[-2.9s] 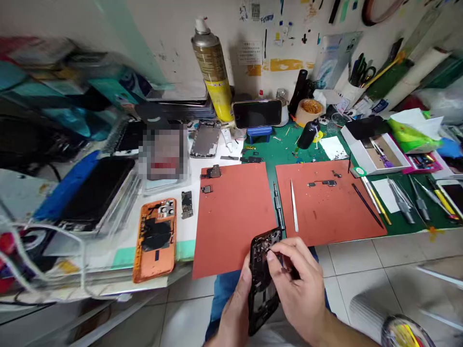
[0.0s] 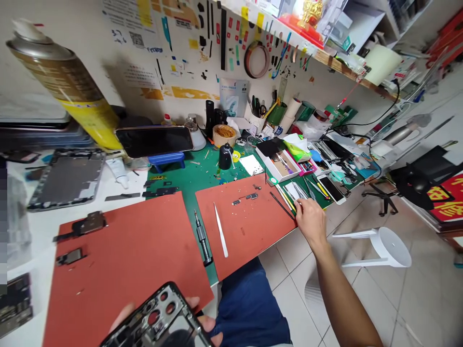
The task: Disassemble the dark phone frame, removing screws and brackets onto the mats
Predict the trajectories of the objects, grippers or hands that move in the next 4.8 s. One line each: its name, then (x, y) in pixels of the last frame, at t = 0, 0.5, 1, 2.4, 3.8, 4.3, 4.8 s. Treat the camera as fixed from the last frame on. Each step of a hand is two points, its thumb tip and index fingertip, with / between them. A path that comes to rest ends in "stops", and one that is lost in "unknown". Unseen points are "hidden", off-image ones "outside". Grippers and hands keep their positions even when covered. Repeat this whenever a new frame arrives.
silver tweezers: (221, 230) (221, 230) (221, 236) (220, 284) (218, 305) (213, 322) (218, 294)
thin metal blade tool: (304, 200) (296, 209) stops
right hand: (292, 204)/(296, 203) (258, 220)/(260, 224) (220, 232)/(220, 235) (210, 291)/(196, 292) (194, 305)/(186, 309) (189, 316)/(181, 317) (197, 301)/(188, 298)

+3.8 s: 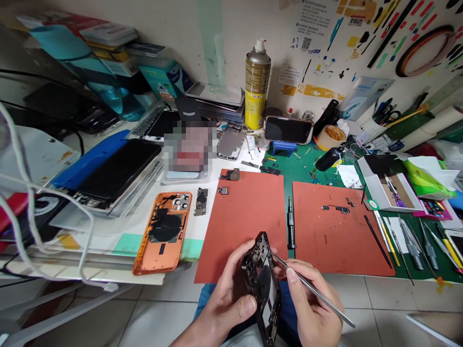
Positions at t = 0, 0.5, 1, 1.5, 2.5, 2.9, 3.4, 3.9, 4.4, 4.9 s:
silver tweezers: (314, 291) (310, 302) (310, 280) (308, 274) (308, 262) (308, 266) (307, 264) (308, 267) (311, 271) (309, 272)
left hand: (246, 299)/(251, 244) (256, 309)/(257, 252) (245, 295)/(247, 244) (244, 288)/(247, 239) (241, 281)/(252, 236) (241, 282)/(249, 237) (242, 283)/(250, 240) (242, 285)/(250, 241) stops
right hand: (290, 273)/(283, 271) (286, 278)/(282, 274) (288, 270)/(283, 263) (288, 268)/(284, 260) (297, 258)/(288, 260) (291, 263)/(284, 258) (290, 259)/(285, 251) (290, 263)/(284, 254) (290, 264)/(283, 258) (287, 263)/(280, 259)

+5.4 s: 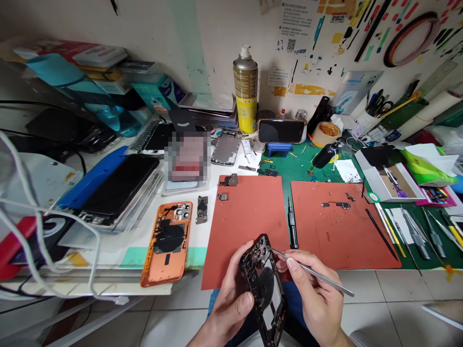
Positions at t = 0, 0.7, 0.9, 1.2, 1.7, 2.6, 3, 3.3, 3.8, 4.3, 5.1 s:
dark phone frame: (263, 289) (262, 288) (262, 289) (262, 290) (262, 290) (253, 298) (249, 304) (249, 304) (248, 305) (243, 306) (239, 303)
silver tweezers: (313, 273) (314, 269) (314, 270) (314, 269) (313, 262) (319, 279) (315, 276) (314, 275) (307, 265) (296, 242) (305, 251)
left hand: (246, 293)/(251, 245) (242, 286)/(249, 242) (242, 287)/(249, 242) (242, 287)/(249, 242) (243, 288)/(253, 239) (226, 264)/(257, 235) (218, 263)/(259, 249) (217, 264)/(256, 244) (222, 262)/(261, 251) (234, 258)/(267, 254) (231, 253)/(258, 231)
right hand: (290, 264)/(282, 261) (293, 264)/(286, 259) (293, 266)/(286, 262) (295, 265)/(287, 263) (298, 260)/(289, 258) (297, 276)/(289, 274) (293, 273)/(283, 275) (292, 274)/(283, 276) (290, 269)/(283, 275) (285, 251)/(286, 257) (286, 262)/(285, 270)

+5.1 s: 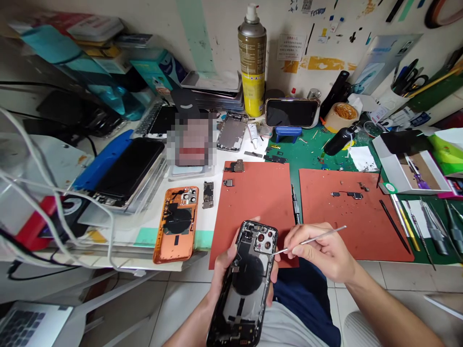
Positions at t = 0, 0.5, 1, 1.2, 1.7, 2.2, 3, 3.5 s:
silver tweezers: (311, 240) (316, 256) (319, 267) (318, 273) (315, 265) (318, 275) (315, 299) (280, 277)
left hand: (235, 238)/(263, 218) (235, 242)/(265, 221) (235, 245)/(268, 225) (236, 247)/(265, 221) (234, 244)/(261, 215) (233, 249)/(263, 224) (227, 258)/(253, 218) (231, 244)/(260, 219)
right hand: (291, 250)/(290, 257) (292, 259)/(286, 266) (295, 266)/(286, 269) (292, 269)/(282, 270) (292, 267)/(284, 267) (296, 268)/(284, 267) (290, 277)/(277, 284) (295, 296)/(277, 291)

